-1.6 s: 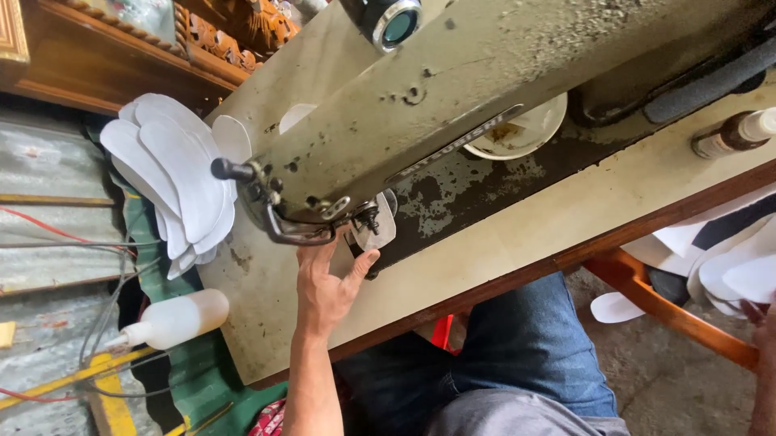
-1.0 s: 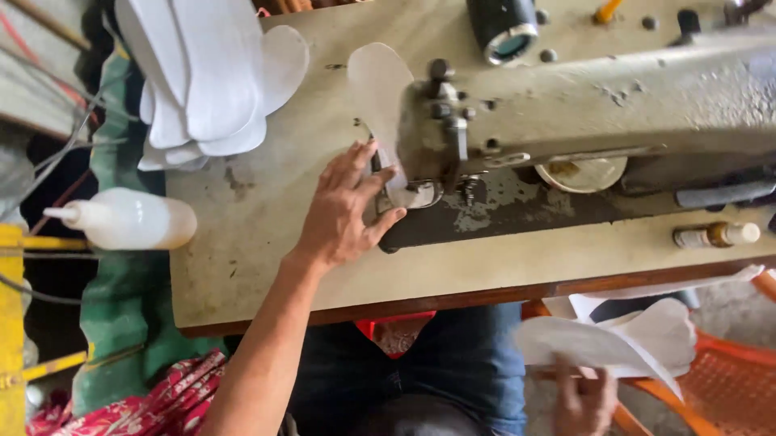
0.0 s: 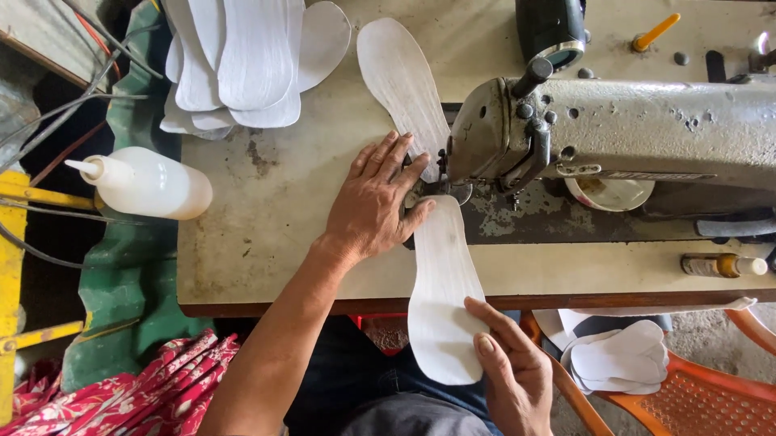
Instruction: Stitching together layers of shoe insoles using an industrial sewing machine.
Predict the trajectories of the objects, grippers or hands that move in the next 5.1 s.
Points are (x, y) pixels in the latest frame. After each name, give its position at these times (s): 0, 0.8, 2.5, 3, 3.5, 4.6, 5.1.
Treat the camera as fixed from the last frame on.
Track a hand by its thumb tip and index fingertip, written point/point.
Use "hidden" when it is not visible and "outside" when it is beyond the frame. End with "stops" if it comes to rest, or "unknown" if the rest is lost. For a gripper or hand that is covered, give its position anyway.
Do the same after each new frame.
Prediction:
white fabric insole: (404, 97) (377, 99) hidden hidden hidden (251, 50) (251, 50)
white fabric insole: (444, 288) (435, 266) (464, 220) (473, 227) (458, 237) (454, 211) (450, 204)
left hand: (431, 202)/(426, 156) (420, 196)/(397, 156) unknown
right hand: (481, 337)/(470, 304) (447, 329)/(456, 291) (444, 305)/(474, 254) (475, 288)/(469, 254) (501, 271)/(508, 246) (469, 268)/(491, 227) (456, 261)/(488, 216)

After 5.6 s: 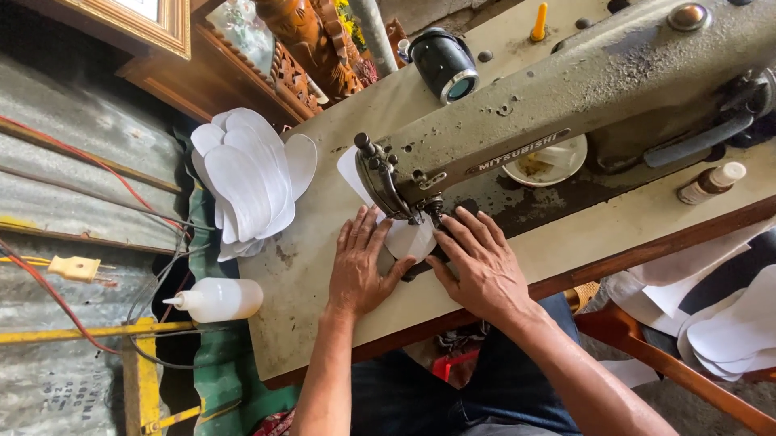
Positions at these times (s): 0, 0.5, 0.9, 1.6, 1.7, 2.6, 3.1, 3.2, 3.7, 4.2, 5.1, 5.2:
white fabric insole: (398, 220) (388, 211) (372, 206) (377, 267) (391, 270) (425, 279) (427, 274) (428, 274) (428, 265) (425, 253) (421, 243) (421, 243)
left hand: (418, 260)/(392, 220) (415, 258)/(397, 222) (417, 260)/(396, 224) (427, 281)/(405, 252) (435, 290)/(411, 258) (445, 325)/(433, 292) (464, 338)/(438, 288) (458, 330)/(438, 286) (454, 315)/(429, 271) (445, 303)/(423, 259) (437, 288)/(410, 242) (437, 286)/(410, 239)
right hand: (428, 262)/(434, 233) (429, 259)/(434, 233) (428, 261)/(432, 230) (431, 262)/(437, 223) (432, 260)/(439, 223) (440, 254)/(441, 223) (445, 251)/(440, 225) stops

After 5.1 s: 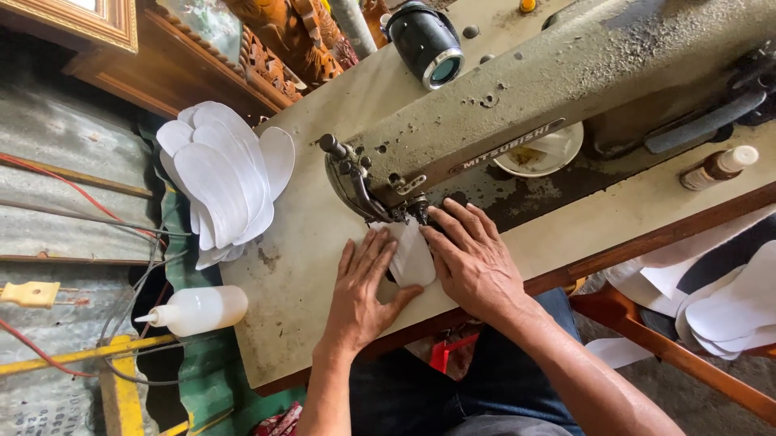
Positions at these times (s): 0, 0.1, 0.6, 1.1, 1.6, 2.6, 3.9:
white fabric insole: (406, 242) (407, 242) (403, 235) (394, 224) (365, 197) (340, 202) (424, 276)
left hand: (425, 289)/(395, 242) (426, 287)/(395, 238) (419, 279)/(389, 228) (413, 268)/(385, 220) (405, 256)/(383, 214) (404, 261)/(384, 222) (451, 324)/(439, 291)
right hand: (432, 246)/(423, 231) (431, 247)/(423, 232) (424, 252)/(422, 231) (416, 264)/(418, 230) (414, 256)/(413, 235) (408, 258)/(409, 228) (437, 249)/(427, 229)

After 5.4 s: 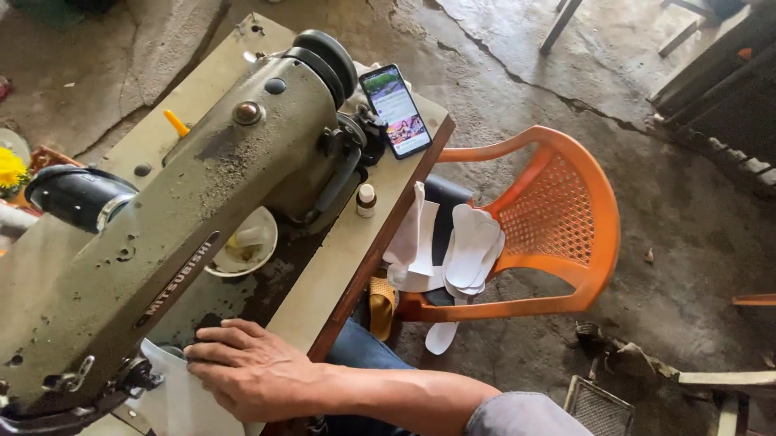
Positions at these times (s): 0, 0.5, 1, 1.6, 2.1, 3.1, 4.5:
white fabric insole: (188, 400) (184, 400) (184, 404) (162, 405) (153, 402) (129, 401) (205, 435)
right hand: (209, 387)/(190, 367) (209, 381)/(192, 365) (217, 383)/(200, 370) (196, 390)/(180, 371) (196, 389)/(179, 375) (193, 392)/(178, 381) (206, 388)/(189, 380)

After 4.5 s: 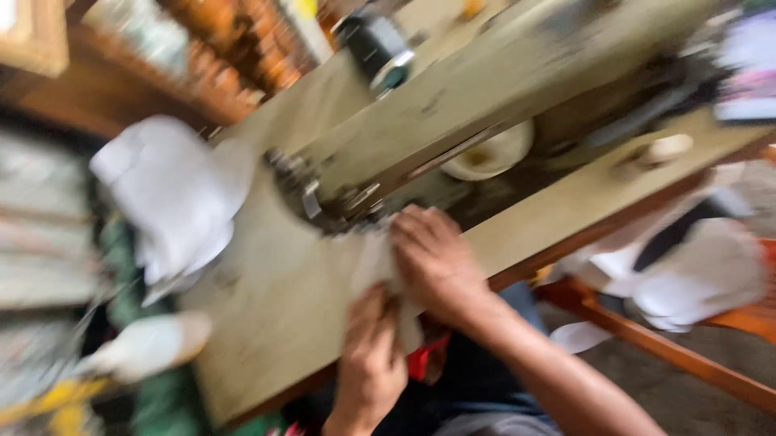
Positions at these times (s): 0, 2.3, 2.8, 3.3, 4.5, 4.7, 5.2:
white fabric insole: (386, 285) (383, 245) (380, 244) (358, 239) (329, 181) (325, 181) (295, 215)
right hand: (401, 250)/(391, 237) (408, 250)/(397, 237) (410, 252)/(401, 234) (403, 253)/(398, 246) (383, 255)/(375, 235) (384, 254)/(376, 233) (388, 251)/(384, 234)

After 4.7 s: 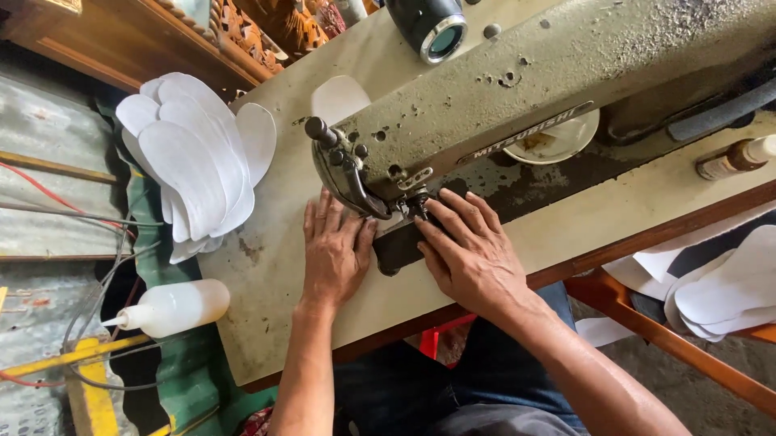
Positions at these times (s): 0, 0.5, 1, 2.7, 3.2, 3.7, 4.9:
white fabric insole: (360, 157) (324, 192) (337, 266) hidden hidden (400, 244) (420, 232)
white fabric insole: (731, 285) (731, 285) (731, 285) (731, 285) (731, 285) (731, 285) (747, 278)
left hand: (376, 226)/(368, 201) (379, 235)/(365, 221) (405, 273)/(388, 242) unknown
right hand: (421, 244)/(414, 221) (425, 242)/(422, 222) (430, 242)/(426, 221) (488, 340)/(478, 308) (550, 344)/(567, 310) (592, 296)/(599, 280) (685, 294)/(692, 297)

